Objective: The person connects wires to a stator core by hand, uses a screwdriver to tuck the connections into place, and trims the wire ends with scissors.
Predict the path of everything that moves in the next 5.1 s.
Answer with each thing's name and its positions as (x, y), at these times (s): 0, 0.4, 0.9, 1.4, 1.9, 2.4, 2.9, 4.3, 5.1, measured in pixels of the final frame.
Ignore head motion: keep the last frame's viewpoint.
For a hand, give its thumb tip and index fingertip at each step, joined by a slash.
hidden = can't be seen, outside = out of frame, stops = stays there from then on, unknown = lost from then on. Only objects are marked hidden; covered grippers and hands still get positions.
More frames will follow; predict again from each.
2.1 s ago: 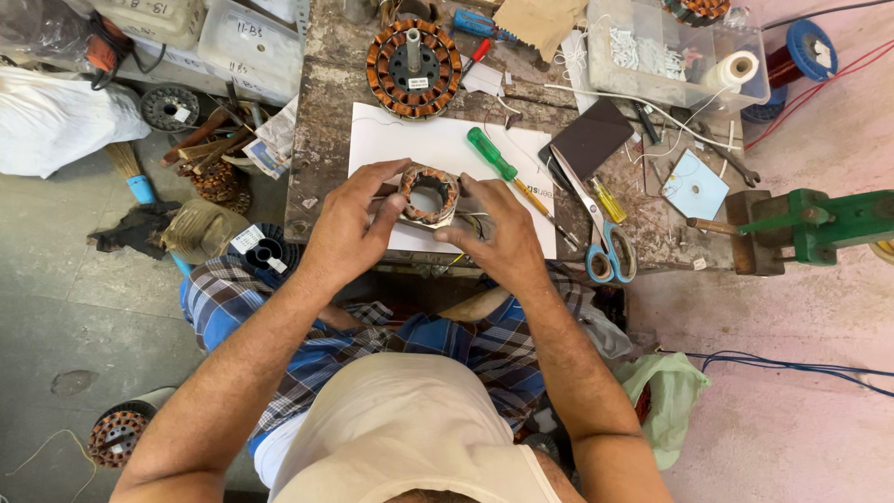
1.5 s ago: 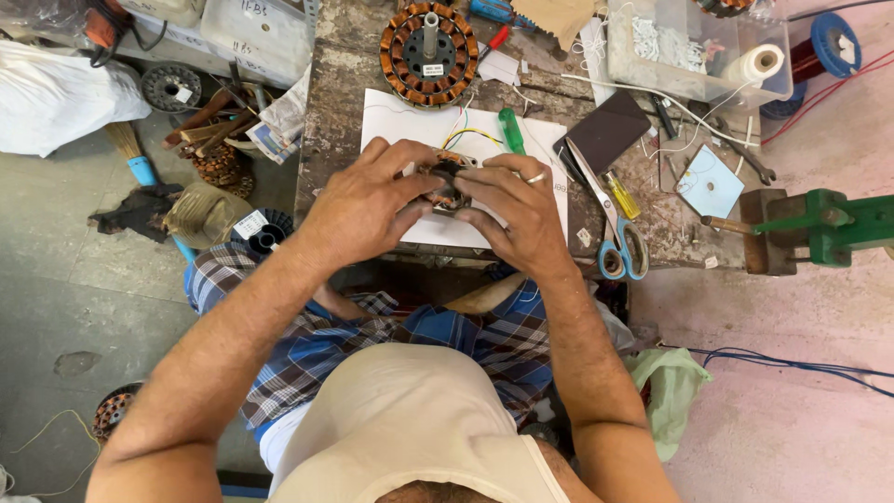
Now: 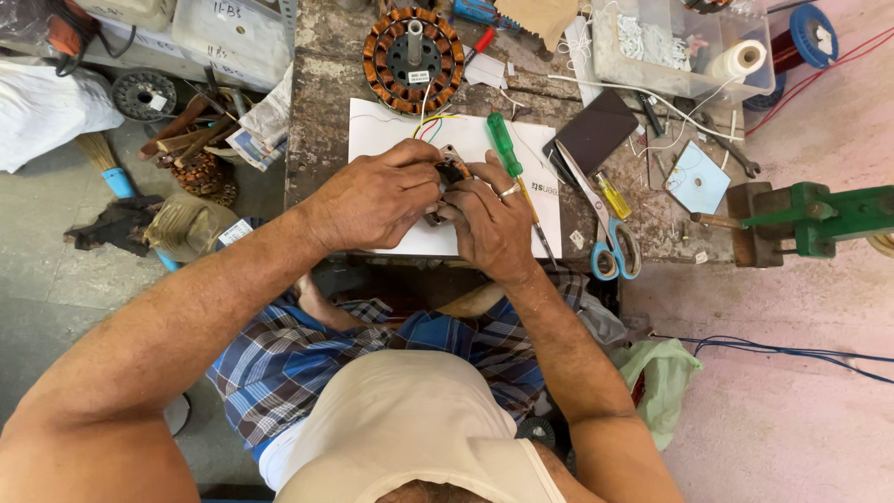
small square stator core with copper windings and lead wires: (446, 183) (445, 182) (438, 184) (438, 189) (434, 187) (432, 190) (424, 188) (420, 185) (424, 191)
left hand: (427, 209)/(426, 198) (437, 221)/(437, 178) (423, 229)/(425, 198) (431, 223)/(429, 208) (431, 219)/(430, 207) (437, 239)/(428, 148) (430, 237)/(421, 207) (425, 231)/(416, 137) (424, 224)/(423, 208)
right hand: (439, 207)/(451, 197) (463, 215)/(459, 170) (448, 231)/(444, 189) (438, 218)/(450, 196) (441, 219)/(449, 197) (470, 198)/(471, 150) (441, 226)/(431, 186) (468, 214)/(462, 176) (427, 216)/(442, 196)

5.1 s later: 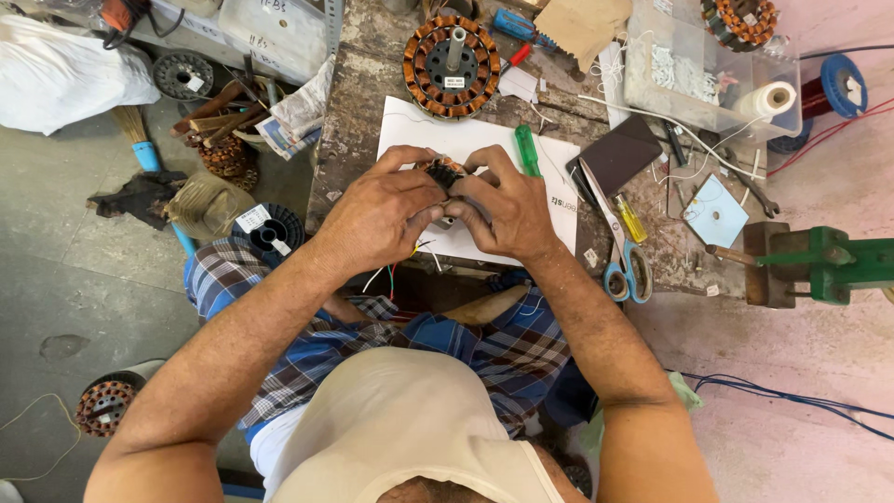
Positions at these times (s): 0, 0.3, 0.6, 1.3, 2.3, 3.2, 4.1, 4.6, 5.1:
small square stator core with copper windings and lead wires: (441, 186) (440, 188) (435, 191) (435, 191) (425, 187) (432, 191) (430, 181) (458, 191) (437, 178)
left hand: (438, 217)/(438, 202) (435, 213)/(435, 202) (431, 217)/(431, 205) (427, 225)/(434, 191) (427, 192)/(411, 154) (419, 174)/(399, 155) (425, 224)/(418, 140) (430, 232)/(448, 151) (413, 198)/(422, 144)
right hand: (442, 210)/(457, 192) (444, 208)/(458, 192) (460, 212)/(448, 192) (474, 200)/(465, 167) (443, 174)/(445, 162) (474, 210)/(477, 197) (425, 227)/(478, 161) (433, 227)/(524, 170) (422, 237)/(498, 166)

